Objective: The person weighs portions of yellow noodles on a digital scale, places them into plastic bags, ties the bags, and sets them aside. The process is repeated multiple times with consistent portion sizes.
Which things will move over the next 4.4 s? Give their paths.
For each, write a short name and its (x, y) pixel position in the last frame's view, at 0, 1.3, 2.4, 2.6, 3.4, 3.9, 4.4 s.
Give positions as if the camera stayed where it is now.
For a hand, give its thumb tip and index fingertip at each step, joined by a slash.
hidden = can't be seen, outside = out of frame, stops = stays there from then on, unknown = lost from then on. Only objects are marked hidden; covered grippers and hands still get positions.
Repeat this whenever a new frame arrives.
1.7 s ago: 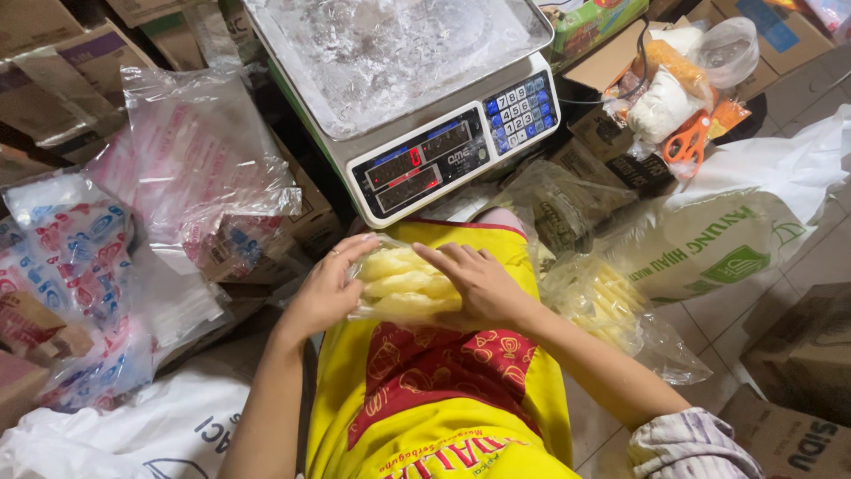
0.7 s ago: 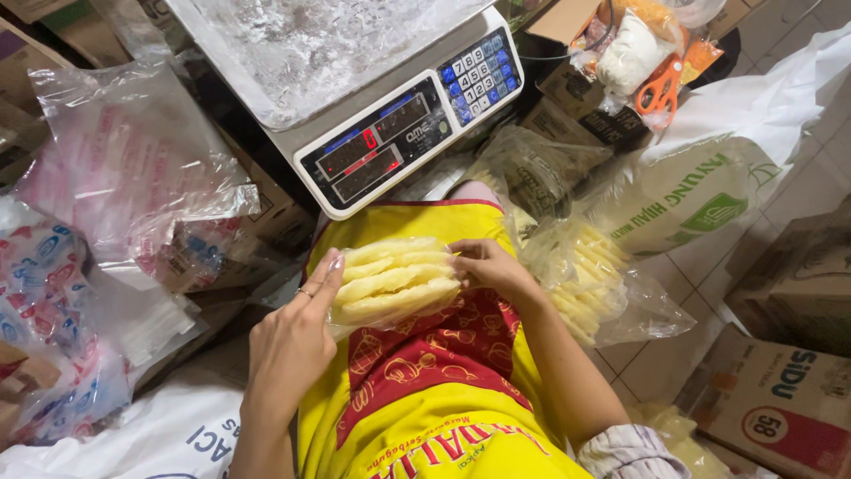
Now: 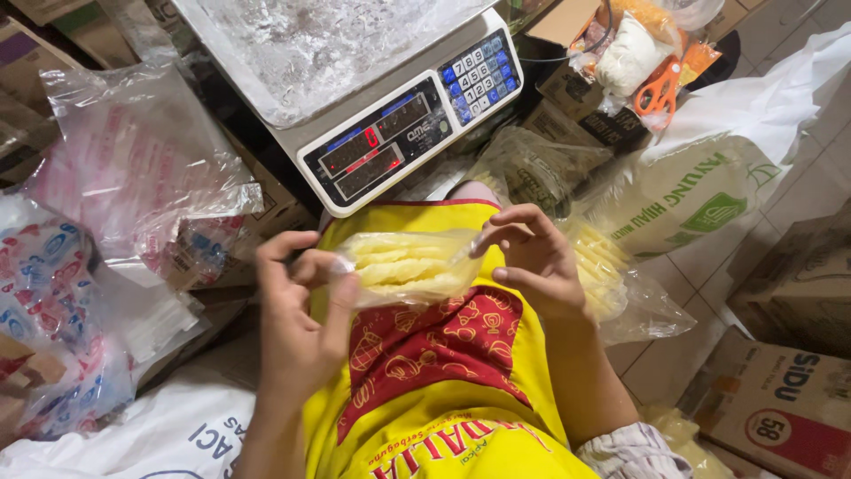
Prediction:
small clear bag of yellow noodles: (403, 267) (390, 269) (410, 292) (413, 290) (455, 272) (425, 272) (426, 278)
left hand: (354, 280)/(314, 235) (471, 266)/(491, 233) (496, 371)/(433, 229) (491, 442)/(419, 251) (435, 239)/(439, 182) (431, 223)/(448, 208) (432, 243)/(455, 217)
right hand: (494, 277)/(494, 221) (439, 300)/(429, 292) (434, 259)/(415, 280) (445, 253)/(426, 273) (462, 232)/(449, 237) (451, 239)/(448, 238) (453, 249)/(447, 242)

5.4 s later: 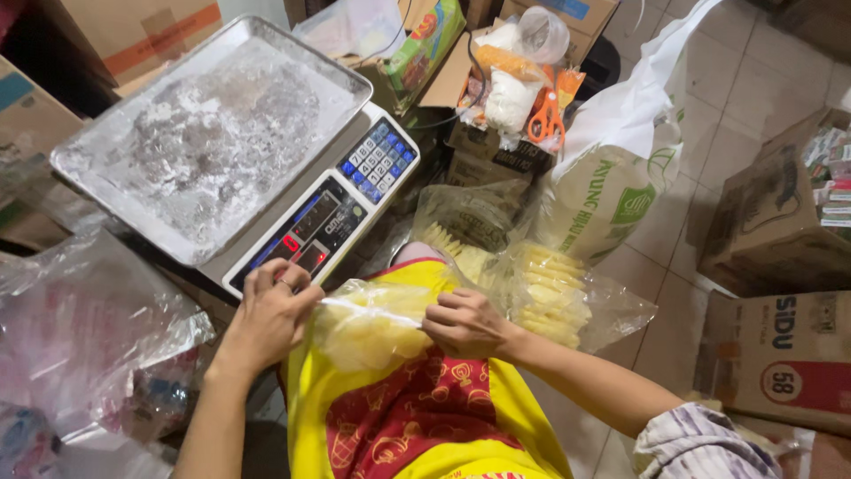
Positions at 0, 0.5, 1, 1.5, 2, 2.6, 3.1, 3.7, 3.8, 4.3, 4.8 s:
small clear bag of yellow noodles: (372, 327) (364, 342) (363, 329) (368, 336) (372, 335) (369, 343) (367, 339) (369, 334) (369, 333) (357, 326) (352, 319)
left hand: (313, 309)/(321, 295) (347, 286)/(355, 300) (343, 257)/(343, 267) (363, 288)/(360, 283) (361, 280)/(368, 280) (392, 291)/(403, 264) (376, 310)/(365, 288) (359, 295)/(363, 289) (358, 290)/(360, 287) (337, 274)/(339, 258) (339, 283)/(341, 271)
right hand: (422, 329)/(429, 326) (400, 319)/(396, 329) (406, 320)/(404, 335) (415, 307)/(414, 323) (376, 307)/(364, 293) (388, 310)/(383, 300) (379, 281)/(373, 299) (372, 289)/(369, 290) (370, 285)/(365, 284) (356, 274)/(341, 264) (355, 275)/(344, 271)

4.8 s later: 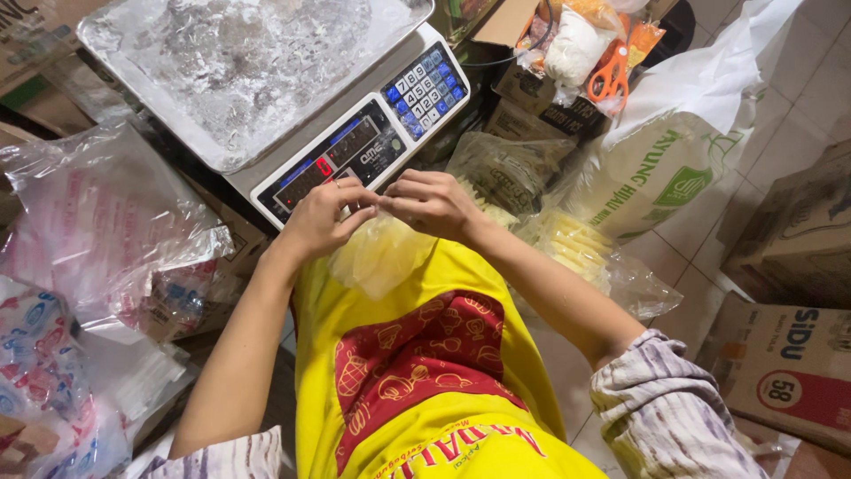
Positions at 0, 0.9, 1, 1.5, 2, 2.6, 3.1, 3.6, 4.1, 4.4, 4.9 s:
small clear bag of yellow noodles: (382, 253) (374, 254) (374, 254) (384, 242) (428, 229) (617, 293) (756, 375) (686, 404) (742, 415) (682, 387) (682, 387)
left hand: (373, 214)/(377, 202) (374, 209)/(376, 199) (377, 211)/(372, 204) (372, 207)/(359, 206) (415, 198)/(404, 193) (627, 238)/(618, 232) (727, 332)/(730, 327) (643, 374)/(666, 373) (623, 370)/(652, 365) (614, 377)/(638, 374) (613, 391)/(632, 388)
right hand: (391, 208)/(382, 202) (393, 208)/(386, 197) (394, 210)/(388, 196) (421, 213)/(424, 208) (449, 215)/(454, 209) (650, 253)/(648, 258) (775, 352)/(757, 356) (691, 413)/(677, 416) (714, 443)/(710, 443) (680, 431)/(672, 434) (659, 408)/(657, 408)

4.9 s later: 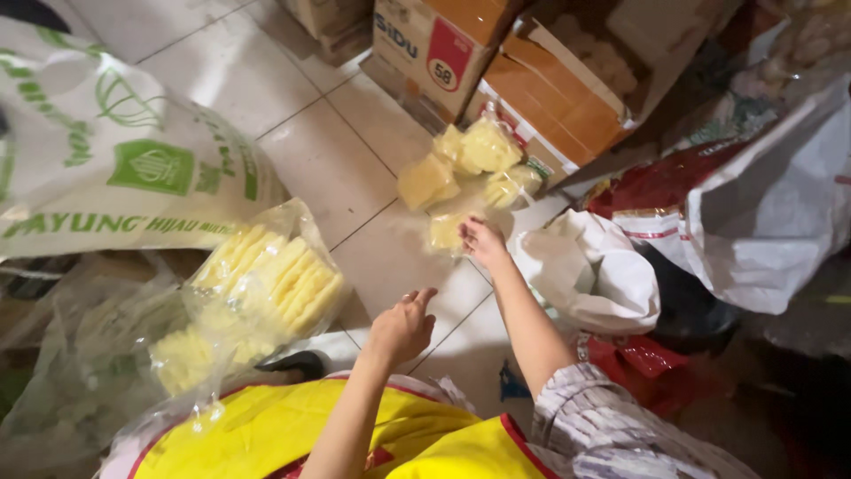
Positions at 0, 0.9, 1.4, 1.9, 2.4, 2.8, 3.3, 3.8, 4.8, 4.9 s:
left hand: (429, 319)/(432, 291) (230, 429)/(198, 435) (205, 447)/(183, 439) (192, 435)/(157, 423) (180, 434)/(138, 418) (177, 427)/(144, 408) (172, 428)/(130, 411) (177, 431)/(132, 408) (169, 441)/(120, 420) (171, 438)/(122, 416)
right hand: (465, 217)/(466, 217) (298, 325)/(291, 309) (233, 382)/(220, 369) (245, 366)/(253, 349) (208, 366)/(221, 362) (218, 367)/(235, 350) (244, 359)/(269, 328) (248, 366)/(273, 346) (292, 342)/(306, 326) (305, 339)/(318, 307)

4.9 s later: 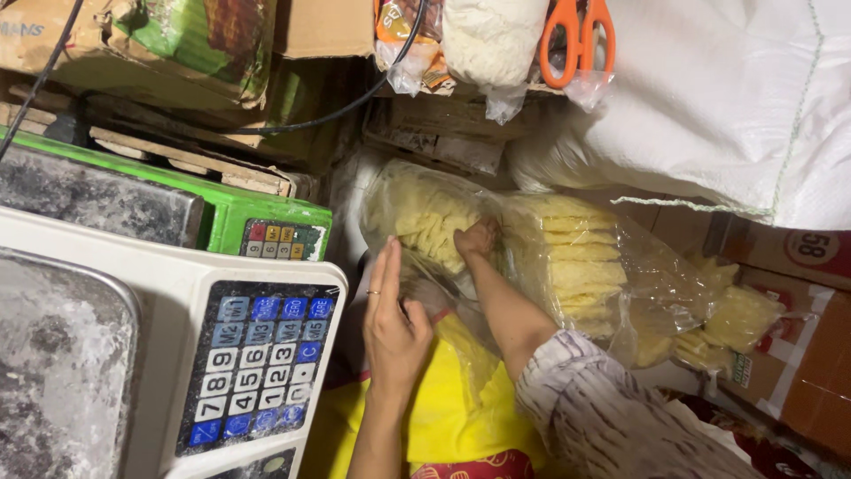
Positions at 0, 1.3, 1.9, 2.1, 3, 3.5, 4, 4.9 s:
stack of dried yellow noodle blocks: hidden (453, 228) (443, 223) (439, 226) (468, 440) outside outside outside
left hand: (404, 302)/(392, 241) (426, 312)/(422, 249) (423, 326)/(420, 269) (420, 329)/(417, 273) (429, 451)/(382, 386) outside outside outside
right hand: (451, 227)/(485, 215) (440, 257)/(457, 240) (462, 244)/(476, 210) (463, 239)/(479, 211) outside/(566, 405) outside outside (322, 464)/(304, 438)

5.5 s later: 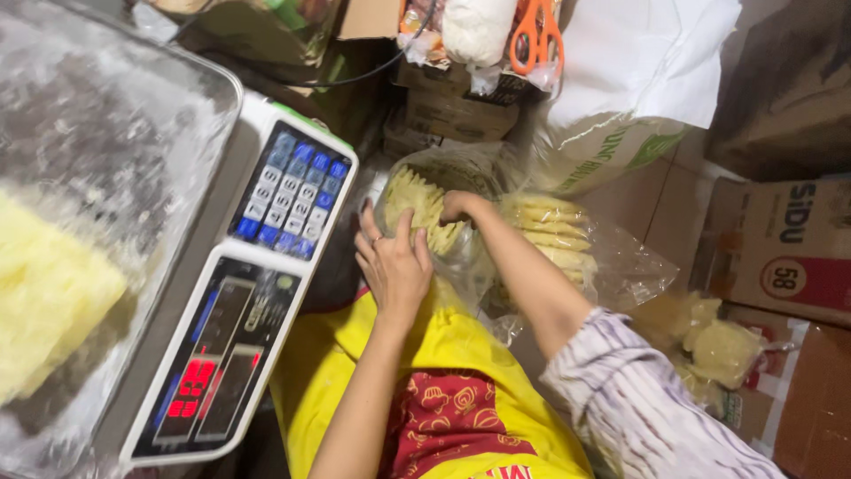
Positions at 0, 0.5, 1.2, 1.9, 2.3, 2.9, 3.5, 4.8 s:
stack of dried yellow noodle blocks: (40, 295) (40, 295) (40, 295) (40, 295) (40, 295) (40, 295) (40, 295) (3, 267)
stack of dried yellow noodle blocks: hidden hidden hidden (446, 236) (442, 235) (443, 239) (449, 212) (79, 131)
left hand: (420, 236)/(407, 211) (411, 239)/(402, 206) (412, 231)/(402, 193) (414, 232)/(402, 193) (412, 234)/(402, 194) (401, 237)/(388, 197) (407, 241)/(385, 203) outside
right hand: (440, 226)/(450, 217) (435, 228)/(450, 225) (437, 222)/(457, 216) (441, 223)/(464, 209) (438, 220)/(454, 199) (441, 221)/(458, 206) (454, 208)/(448, 170) (46, 86)/(59, 87)

